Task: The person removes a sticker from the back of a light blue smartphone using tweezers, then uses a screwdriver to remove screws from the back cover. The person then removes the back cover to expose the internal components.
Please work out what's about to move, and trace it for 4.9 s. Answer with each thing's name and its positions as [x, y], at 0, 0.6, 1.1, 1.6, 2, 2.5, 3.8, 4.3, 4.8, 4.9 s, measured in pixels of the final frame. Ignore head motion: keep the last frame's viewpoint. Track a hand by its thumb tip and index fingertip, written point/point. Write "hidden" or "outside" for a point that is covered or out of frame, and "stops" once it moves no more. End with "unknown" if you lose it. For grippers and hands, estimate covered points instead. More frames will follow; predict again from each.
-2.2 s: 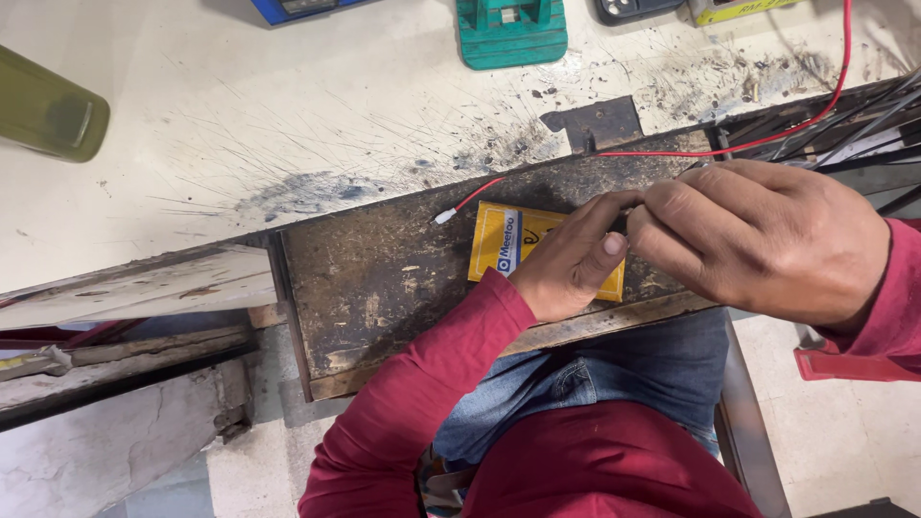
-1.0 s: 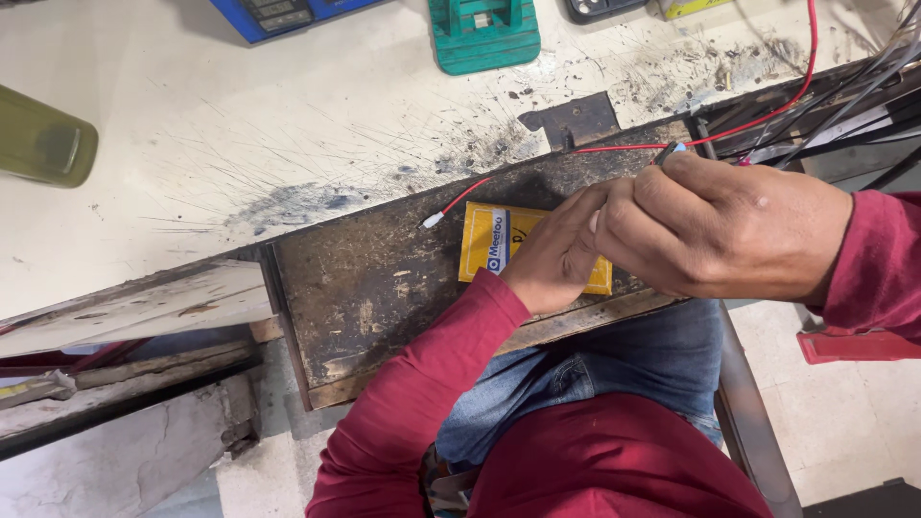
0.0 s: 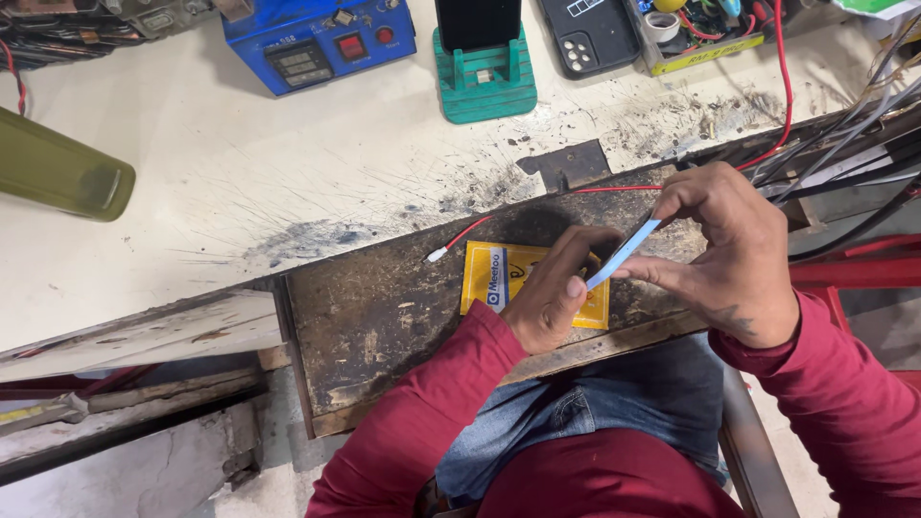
light blue smartphone: [620, 253] [621, 265] [529, 244] [528, 247] [525, 248] [517, 243] [610, 278] [612, 283] stops
left hand: [573, 286]/[614, 233] [566, 298]/[615, 243] [465, 264]/[555, 219] [458, 252]/[554, 218] [451, 257]/[553, 219] [443, 263]/[543, 221] [567, 300]/[620, 252] [560, 304]/[623, 260] stops
right hand: [617, 267]/[666, 212] [616, 281]/[664, 232] [579, 288]/[599, 247] [550, 300]/[576, 269] [548, 303]/[579, 276] [549, 296]/[576, 262] [629, 281]/[650, 239] [621, 287]/[662, 247] stops

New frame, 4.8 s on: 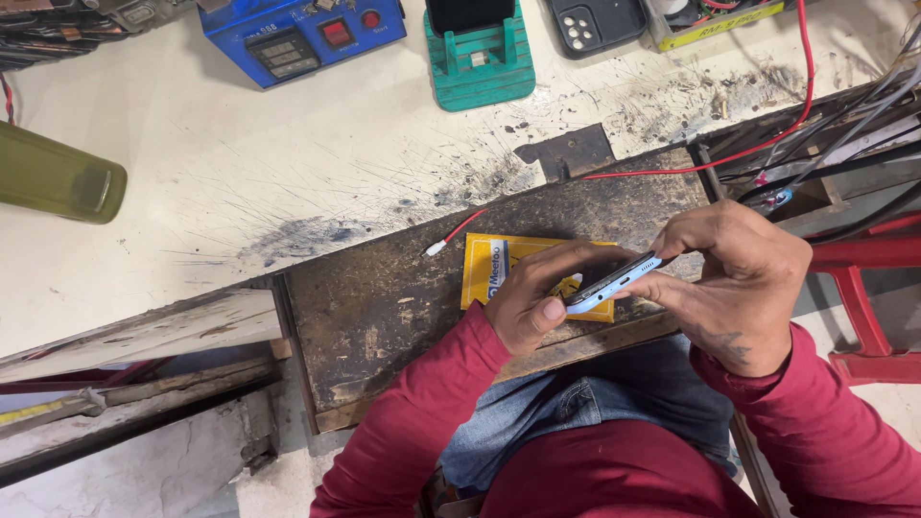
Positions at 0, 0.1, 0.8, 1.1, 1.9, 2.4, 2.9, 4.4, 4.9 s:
light blue smartphone: [613, 281] [613, 281] [609, 287] [609, 288] [604, 275] [600, 260] [582, 294] [534, 248] [549, 267]
left hand: [557, 307]/[624, 253] [557, 307]/[624, 256] [554, 310]/[618, 259] [552, 311]/[618, 262] [563, 308]/[623, 234] [565, 298]/[610, 225] [576, 314]/[617, 244] [582, 262]/[512, 217] [591, 284]/[546, 253]
right hand: [623, 285]/[665, 246] [624, 283]/[666, 245] [621, 293]/[660, 259] [620, 293]/[658, 266] [597, 296]/[637, 260] [586, 320]/[596, 285] [604, 314]/[589, 289] [560, 281]/[570, 259] [591, 296]/[594, 258]

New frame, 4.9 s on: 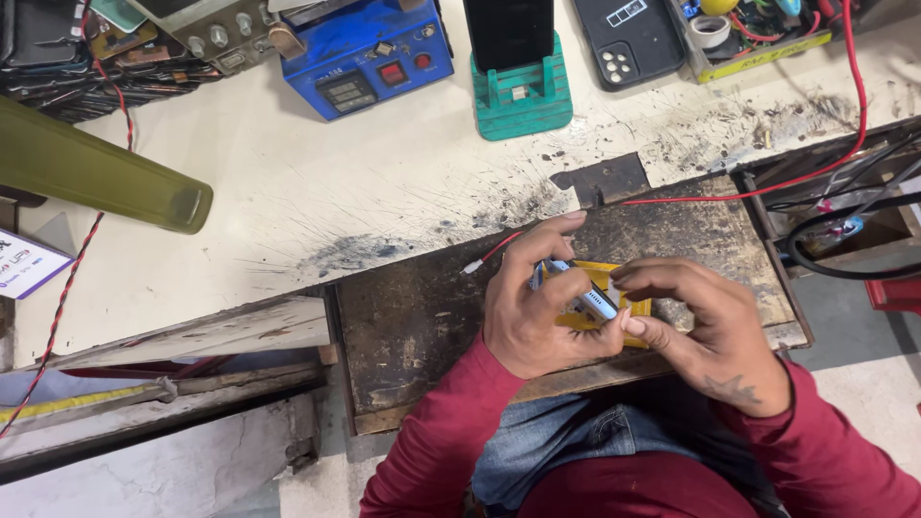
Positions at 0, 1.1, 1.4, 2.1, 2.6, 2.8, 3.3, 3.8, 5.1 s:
light blue smartphone: [583, 292] [601, 309] [601, 306] [592, 307] [594, 306] [593, 304] [592, 312] [601, 311] [593, 310]
left hand: [625, 311]/[578, 278] [628, 326]/[612, 293] [626, 331]/[606, 298] [631, 325]/[592, 296] [624, 327]/[595, 297] [622, 324]/[593, 298] [623, 328]/[590, 305] [629, 336]/[603, 310] [629, 353]/[598, 312]
right hand: [626, 323]/[630, 286] [629, 329]/[623, 309] [630, 325]/[622, 307] [627, 319]/[613, 305] [628, 313]/[615, 305] [626, 317]/[613, 306] [629, 326]/[614, 315] [650, 332]/[629, 313] [650, 346]/[629, 323]

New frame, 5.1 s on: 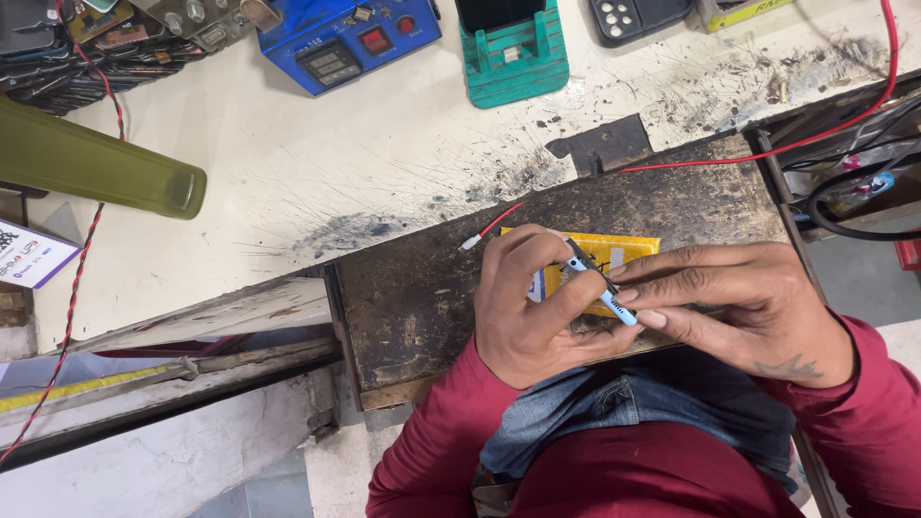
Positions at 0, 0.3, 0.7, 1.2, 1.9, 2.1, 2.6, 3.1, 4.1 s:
light blue smartphone: [593, 282] [591, 284] [592, 277] [595, 274] [590, 278] [589, 281] [584, 286] [585, 284] [573, 286]
left hand: [631, 325]/[596, 285] [629, 325]/[597, 279] [623, 316]/[602, 265] [630, 306]/[601, 255] [618, 305]/[589, 268] [621, 303]/[586, 270] [625, 306]/[579, 274] [622, 308]/[575, 281] [621, 306]/[563, 283]
right hand: [652, 318]/[631, 295] [648, 312]/[628, 293] [651, 306]/[628, 285] [652, 286]/[629, 262] [640, 295]/[619, 277] [640, 301]/[615, 282] [705, 122]/[711, 83] outside outside

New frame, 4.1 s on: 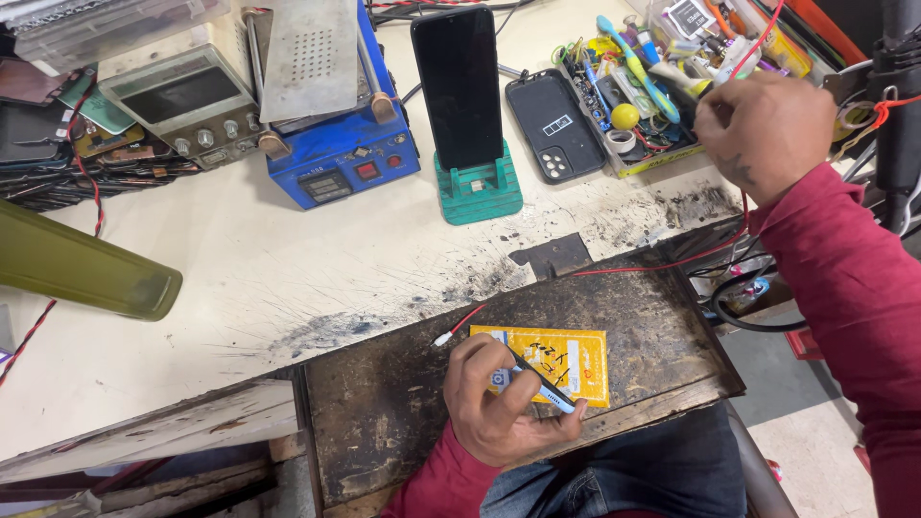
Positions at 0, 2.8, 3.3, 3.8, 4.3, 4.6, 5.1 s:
light blue smartphone: [538, 381] [520, 378] [532, 369] [537, 367] [544, 368] [547, 369] [553, 373]
metal tweezers: hidden hidden [627, 238] [637, 221] [656, 326] [648, 322] [640, 308]
left hand: [580, 399]/[531, 378] [564, 387]/[510, 376] [572, 374]/[519, 370] [577, 373]/[524, 367] [579, 377]/[532, 363] [582, 378]/[538, 363] [586, 381]/[542, 366]
right hand: [707, 111]/[716, 112] [761, 57]/[783, 37] [640, 247]/[661, 228] [648, 245]/[653, 235] [612, 354]/[632, 325] [607, 359]/[625, 329] [606, 351]/[618, 322]

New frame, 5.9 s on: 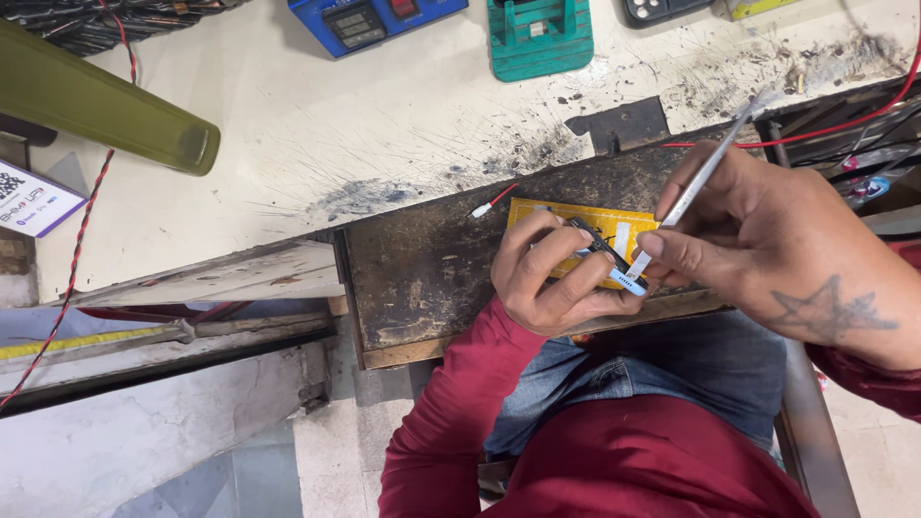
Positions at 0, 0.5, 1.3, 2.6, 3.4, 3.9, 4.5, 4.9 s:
light blue smartphone: [607, 260] [610, 255] [612, 248] [635, 248] [614, 231] [622, 244] stops
metal tweezers: [696, 183] [716, 226] [732, 189] [773, 221] [676, 287] [747, 251] [785, 230] hidden
left hand: [643, 286]/[604, 261] [644, 276]/[608, 257] [646, 271]/[611, 248] [667, 277]/[645, 255] [662, 278]/[639, 222] [651, 262]/[633, 207] [641, 263]/[637, 217] [637, 263]/[634, 211]
right hand: [658, 249]/[672, 218] [655, 271]/[686, 244] [677, 244]/[689, 212] [678, 263]/[709, 233] [667, 292]/[659, 257] [672, 255]/[694, 229] [687, 259]/[711, 242] [667, 279]/[682, 259]

